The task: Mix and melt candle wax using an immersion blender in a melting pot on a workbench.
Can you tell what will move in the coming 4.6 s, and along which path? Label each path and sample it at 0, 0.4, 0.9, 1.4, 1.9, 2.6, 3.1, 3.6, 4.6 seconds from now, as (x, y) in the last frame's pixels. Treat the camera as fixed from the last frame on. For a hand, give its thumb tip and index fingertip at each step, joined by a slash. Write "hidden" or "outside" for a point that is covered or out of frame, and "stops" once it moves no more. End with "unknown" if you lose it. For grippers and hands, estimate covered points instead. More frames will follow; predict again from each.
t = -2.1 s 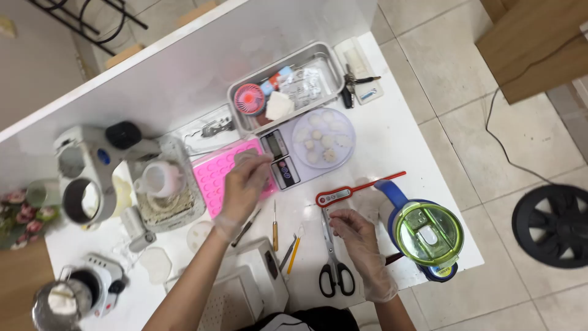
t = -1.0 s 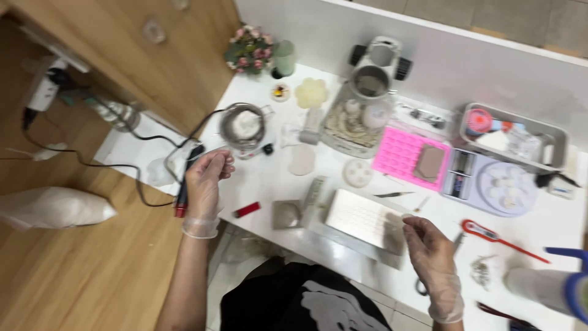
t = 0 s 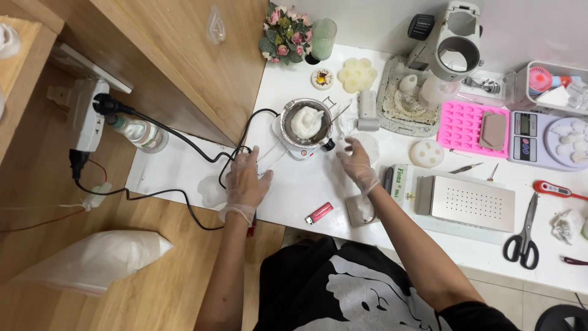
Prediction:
black handheld heat gun / blender with red tip: (249, 190) (249, 190) (249, 190) (249, 190) (249, 190) (229, 201) (223, 222) hidden outside
thin gold stirring spoon: (325, 110) (330, 116) (332, 114) (326, 117) (323, 111) (329, 127) stops
left hand: (270, 172)/(254, 148) (272, 175)/(262, 152) (284, 167)/(273, 145) (283, 166)/(274, 145) (282, 170)/(269, 146) (261, 206)/(234, 195) (246, 204)/(254, 198) (234, 252)/(271, 208) (426, 253)/(412, 193)
right hand: (338, 152)/(347, 139) (337, 120)/(334, 119) (343, 105)/(341, 107) (335, 114)/(333, 112) (335, 111)/(331, 109) (340, 126)/(352, 112) (343, 167)/(338, 157) (272, 276)/(277, 229) (341, 182)/(346, 155)

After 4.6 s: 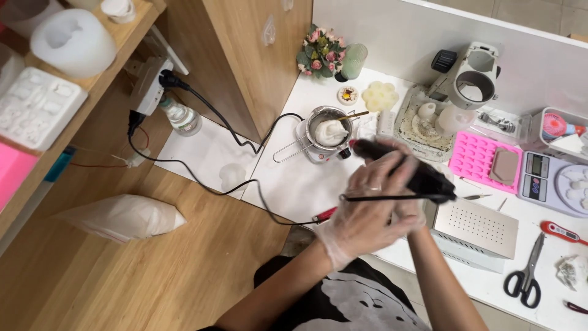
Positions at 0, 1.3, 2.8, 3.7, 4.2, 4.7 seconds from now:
black handheld heat gun / blender with red tip: (404, 171) (352, 85) (343, 84) (352, 88) (344, 89) (340, 87)
left hand: (419, 221)/(412, 160) (230, 128)/(237, 135) (210, 131)/(218, 142) (216, 132)/(224, 143) (213, 133)/(222, 145) (215, 150)/(224, 159)
right hand: (354, 168)/(363, 146) (336, 111)/(340, 93) (329, 112)/(330, 95) (339, 115)/(338, 98) (330, 116)/(331, 99) (330, 113)/(328, 97)

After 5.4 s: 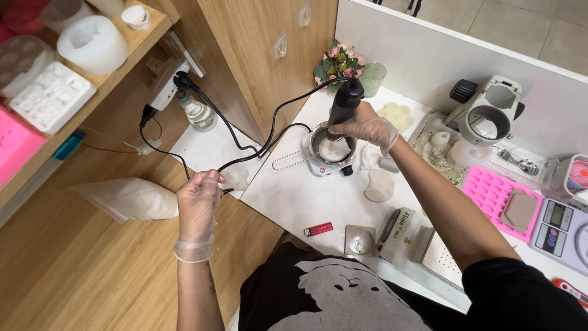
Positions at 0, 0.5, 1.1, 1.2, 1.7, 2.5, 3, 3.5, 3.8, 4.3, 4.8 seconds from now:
black handheld heat gun / blender with red tip: (343, 109) (355, 110) (350, 117) (355, 117) (348, 112) (350, 122) (357, 116) (335, 124) (342, 118) (344, 132) (357, 116)
left hand: (213, 173)/(222, 181) (214, 166)/(222, 175) (220, 169)/(227, 178) (221, 168)/(229, 178) (221, 168)/(228, 178) (228, 165)/(236, 174) (226, 164)/(233, 173) (227, 161)/(234, 170) (224, 165)/(230, 174) (231, 162)/(239, 170) (237, 158)/(245, 166)
right hand: (332, 133)/(332, 115) (343, 134)/(343, 115) (338, 143)/(338, 126) (342, 143)/(342, 124) (335, 136)/(336, 118) (335, 148)/(336, 132) (341, 140)/(344, 122) (321, 149)/(323, 130) (330, 138)/(333, 122) (328, 152)/(330, 135) (338, 139)/(342, 120)

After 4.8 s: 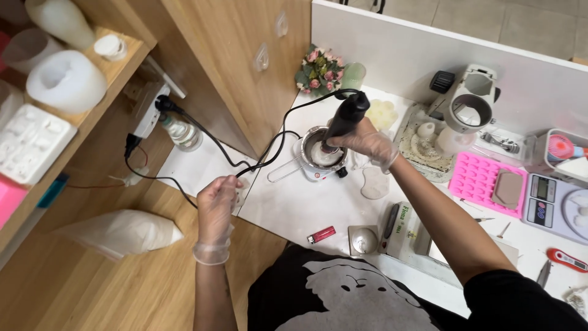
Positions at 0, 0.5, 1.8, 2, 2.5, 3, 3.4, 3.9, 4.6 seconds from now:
black handheld heat gun / blender with red tip: (345, 120) (346, 115) (399, 149) (401, 152) (398, 149) (397, 149) (395, 149) (389, 149) (325, 115)
left hand: (231, 178)/(240, 185) (231, 179)/(239, 187) (342, 226)/(342, 227) (333, 220)/(335, 221) (335, 220)/(336, 222) (334, 221)/(335, 222) (333, 221)/(335, 223) (330, 219)/(334, 221) (253, 192)/(260, 194)
right hand: (329, 145)/(330, 125) (330, 139)/(333, 121) (374, 151)/(377, 140) (376, 152)/(380, 141) (372, 150)/(377, 141) (372, 150)/(377, 141) (370, 150)/(375, 140) (363, 153)/(368, 141) (316, 138)/(320, 124)

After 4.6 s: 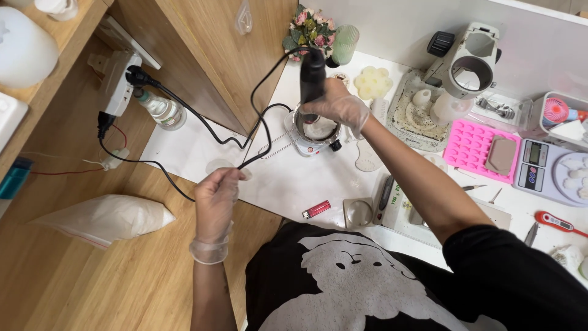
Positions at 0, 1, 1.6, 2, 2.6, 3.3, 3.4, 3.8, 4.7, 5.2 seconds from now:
black handheld heat gun / blender with red tip: (312, 85) (305, 82) (309, 85) (309, 85) (331, 75) (350, 84) (349, 82) (339, 81) (341, 79) (317, 86)
left hand: (236, 173)/(245, 175) (212, 174)/(221, 179) (212, 174)/(221, 179) (212, 174)/(221, 179) (219, 172)/(227, 175) (233, 165)/(242, 170) (231, 165)/(240, 171) (225, 167)/(234, 172) (225, 166)/(234, 167) (225, 89)/(222, 64)
right hand: (304, 111)/(308, 95) (298, 113)/(297, 97) (298, 117)/(300, 100) (298, 115)/(299, 98) (321, 104)/(324, 89) (332, 110)/(336, 92) (329, 107)/(333, 87) (322, 107)/(324, 85) (323, 107)/(325, 87) (305, 112)/(307, 99)

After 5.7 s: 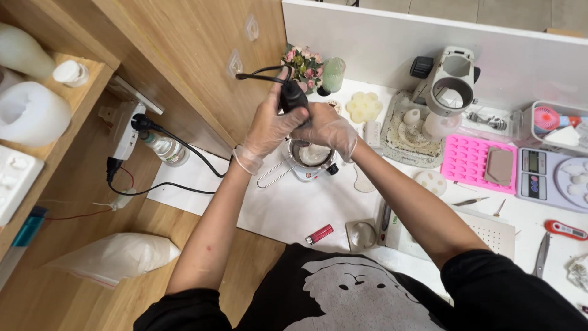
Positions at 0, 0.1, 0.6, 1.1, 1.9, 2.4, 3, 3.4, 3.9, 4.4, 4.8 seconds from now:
black handheld heat gun / blender with red tip: (296, 107) (291, 108) (265, 138) (268, 144) stops
thin gold stirring spoon: hidden hidden (333, 133) (320, 134) (325, 150) (323, 152) (322, 152) (326, 151) (321, 156) stops
left hand: (301, 107)/(290, 69) (313, 121)/(288, 70) (267, 133)/(245, 116) (269, 139)/(243, 121) (270, 137)/(246, 123) (273, 137)/(249, 124) stops
right hand: (293, 137)/(293, 119) (291, 140)/(291, 122) (346, 119)/(359, 114) (330, 128)/(328, 127) (334, 153)/(331, 148) (334, 157)/(329, 152) (332, 157)/(328, 153) (338, 155)/(334, 149) (332, 160)/(326, 154) stops

